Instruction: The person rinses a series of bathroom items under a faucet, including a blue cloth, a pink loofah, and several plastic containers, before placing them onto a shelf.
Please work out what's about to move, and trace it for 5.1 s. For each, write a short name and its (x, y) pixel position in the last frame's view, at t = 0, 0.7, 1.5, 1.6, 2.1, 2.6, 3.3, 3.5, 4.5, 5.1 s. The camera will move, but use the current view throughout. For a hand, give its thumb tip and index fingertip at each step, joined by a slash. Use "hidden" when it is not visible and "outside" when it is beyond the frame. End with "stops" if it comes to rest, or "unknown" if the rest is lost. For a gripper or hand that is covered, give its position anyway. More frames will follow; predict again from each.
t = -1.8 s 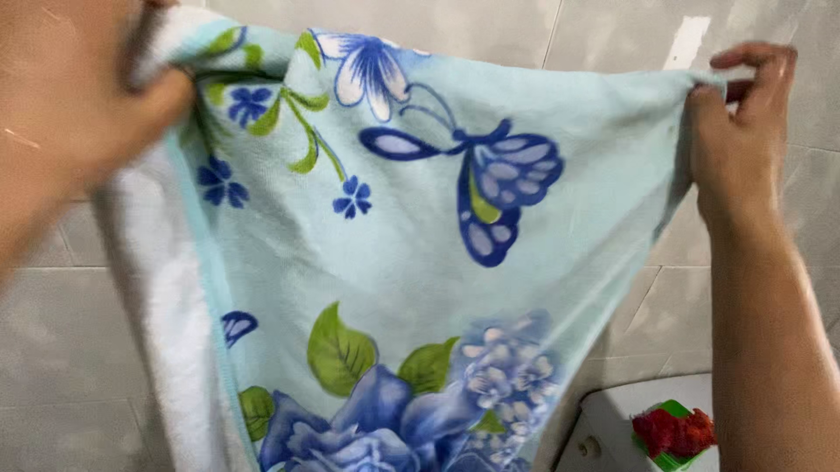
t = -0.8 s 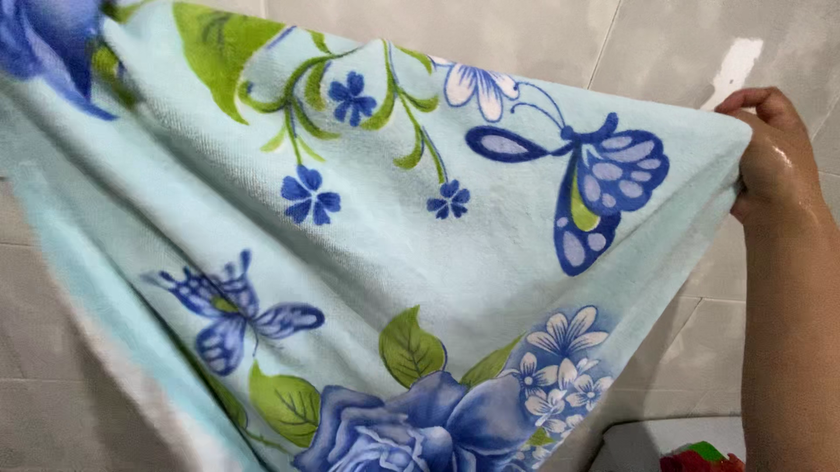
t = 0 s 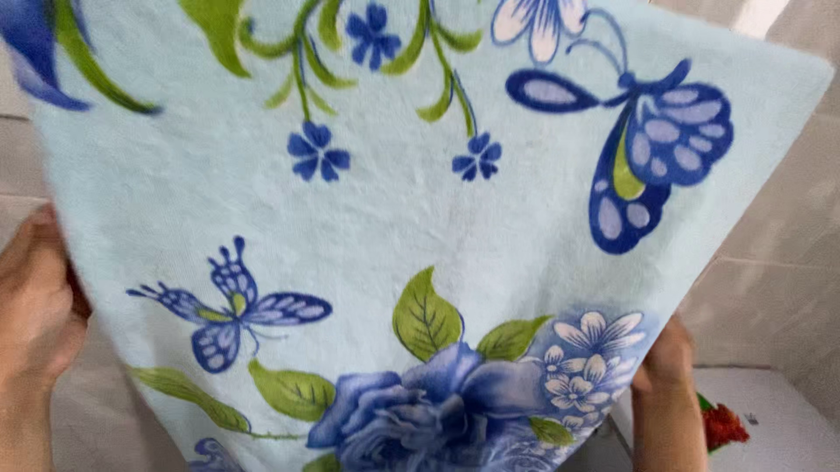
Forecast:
light blue floral towel: (394, 223) (382, 268) (387, 314) (384, 303) (378, 310) (379, 333) stops
white shampoo bottle with blue pump: hidden hidden hidden hidden hidden hidden outside outside outside (19, 465)
left hand: (84, 207)/(102, 202) (175, 353)/(201, 368) (155, 436)/(185, 445) (115, 466)/outside outside outside outside outside outside outside
right hand: (664, 282)/(635, 271) (577, 333)/(567, 323) (557, 444)/(559, 429) (554, 451)/(558, 435) (521, 461)/(529, 444) outside outside outside outside outside/(3, 469)

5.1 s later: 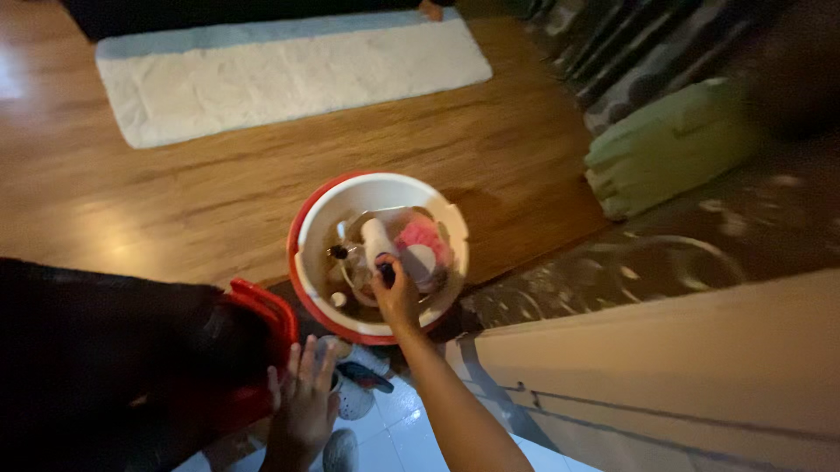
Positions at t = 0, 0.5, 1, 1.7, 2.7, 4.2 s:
white shampoo bottle with blue pump: (379, 252) outside outside outside outside outside
left hand: (336, 390)/(332, 345) outside/(486, 424) outside outside outside outside
right hand: (376, 275)/(381, 263) outside outside outside outside outside

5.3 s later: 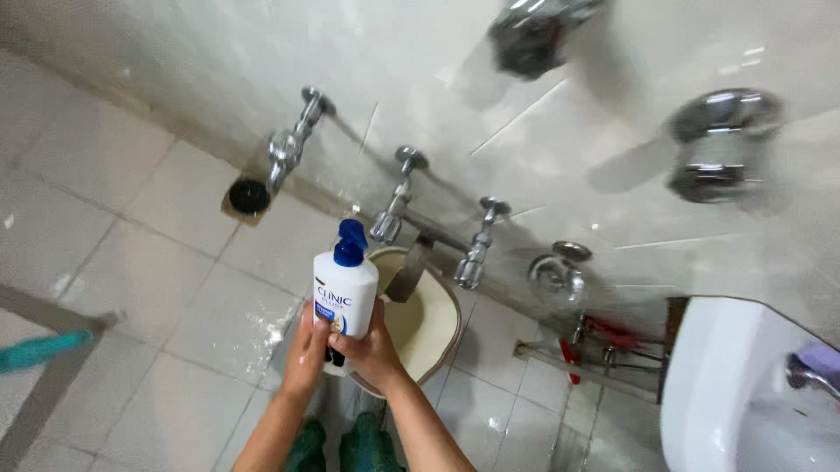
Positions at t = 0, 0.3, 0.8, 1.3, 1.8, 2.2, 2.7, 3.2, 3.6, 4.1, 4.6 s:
white shampoo bottle with blue pump: (344, 295) (393, 286) (670, 459) outside hidden hidden hidden hidden hidden hidden hidden
left hand: (322, 319)/(328, 298) (366, 358)/(363, 314) (575, 447)/(584, 395) outside unknown
right hand: (330, 335)/(350, 293) (388, 352)/(419, 281) outside outside unknown

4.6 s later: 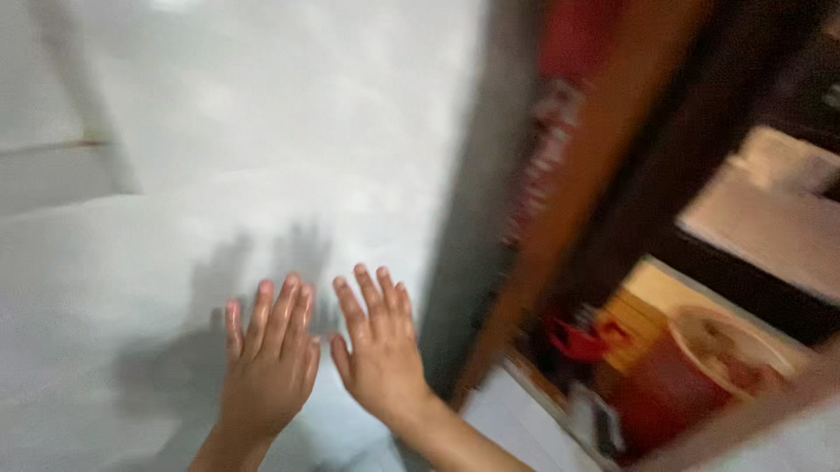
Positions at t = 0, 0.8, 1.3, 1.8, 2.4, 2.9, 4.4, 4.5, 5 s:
small clear bottle with black pump: hidden (713, 346) (713, 346) (713, 346) (710, 335) (720, 313) outside outside outside
left hand: (313, 338)/(305, 288) (658, 402)/(668, 362) (678, 351)/(695, 324) (693, 329)/(706, 313) (680, 341)/(691, 325) (703, 329)/(712, 304) outside outside outside
right hand: (333, 335)/(341, 280) (672, 401)/(694, 374) (687, 351)/(707, 332) (703, 324)/(725, 313) (712, 326)/(714, 318) (742, 306)/(750, 307) outside outside outside

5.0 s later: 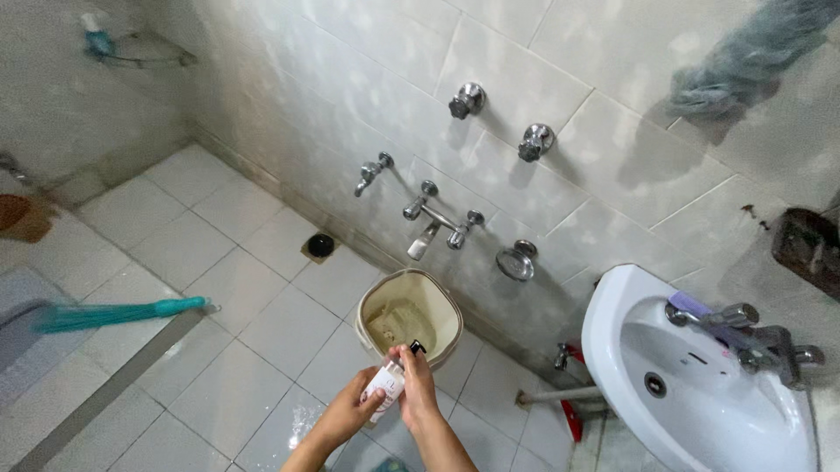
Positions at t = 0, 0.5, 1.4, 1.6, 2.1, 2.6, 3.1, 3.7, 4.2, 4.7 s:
small clear bottle with black pump: (386, 385) (402, 313) (399, 301) (397, 300) (394, 295) (392, 294) (408, 300) (406, 316) (422, 310) (500, 306)
left hand: (383, 392)/(380, 372) (397, 307)/(391, 293) (405, 302)/(397, 287) (403, 301)/(396, 283) (397, 297)/(389, 276) (393, 295)/(388, 275) (410, 291)/(400, 280) (391, 305)/(396, 322) (400, 293)/(393, 295) (483, 311)/(503, 285)
right hand: (405, 348)/(400, 349) (414, 289)/(408, 294) (470, 256)/(467, 255) (466, 250)/(461, 253) (463, 244)/(470, 250) (479, 264)/(462, 257) (409, 275)/(411, 285) (405, 283)/(414, 286) (439, 288)/(443, 291) (520, 286)/(541, 287)

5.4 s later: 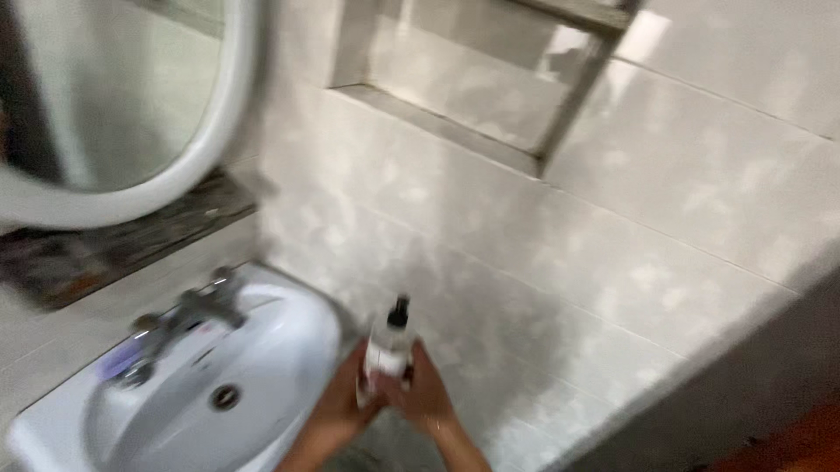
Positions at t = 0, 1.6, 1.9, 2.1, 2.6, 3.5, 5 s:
small clear bottle with black pump: (387, 354) outside hidden hidden hidden hidden hidden
right hand: (376, 374)/(391, 344) outside (573, 17)/outside (556, 154)/(580, 112) outside outside outside

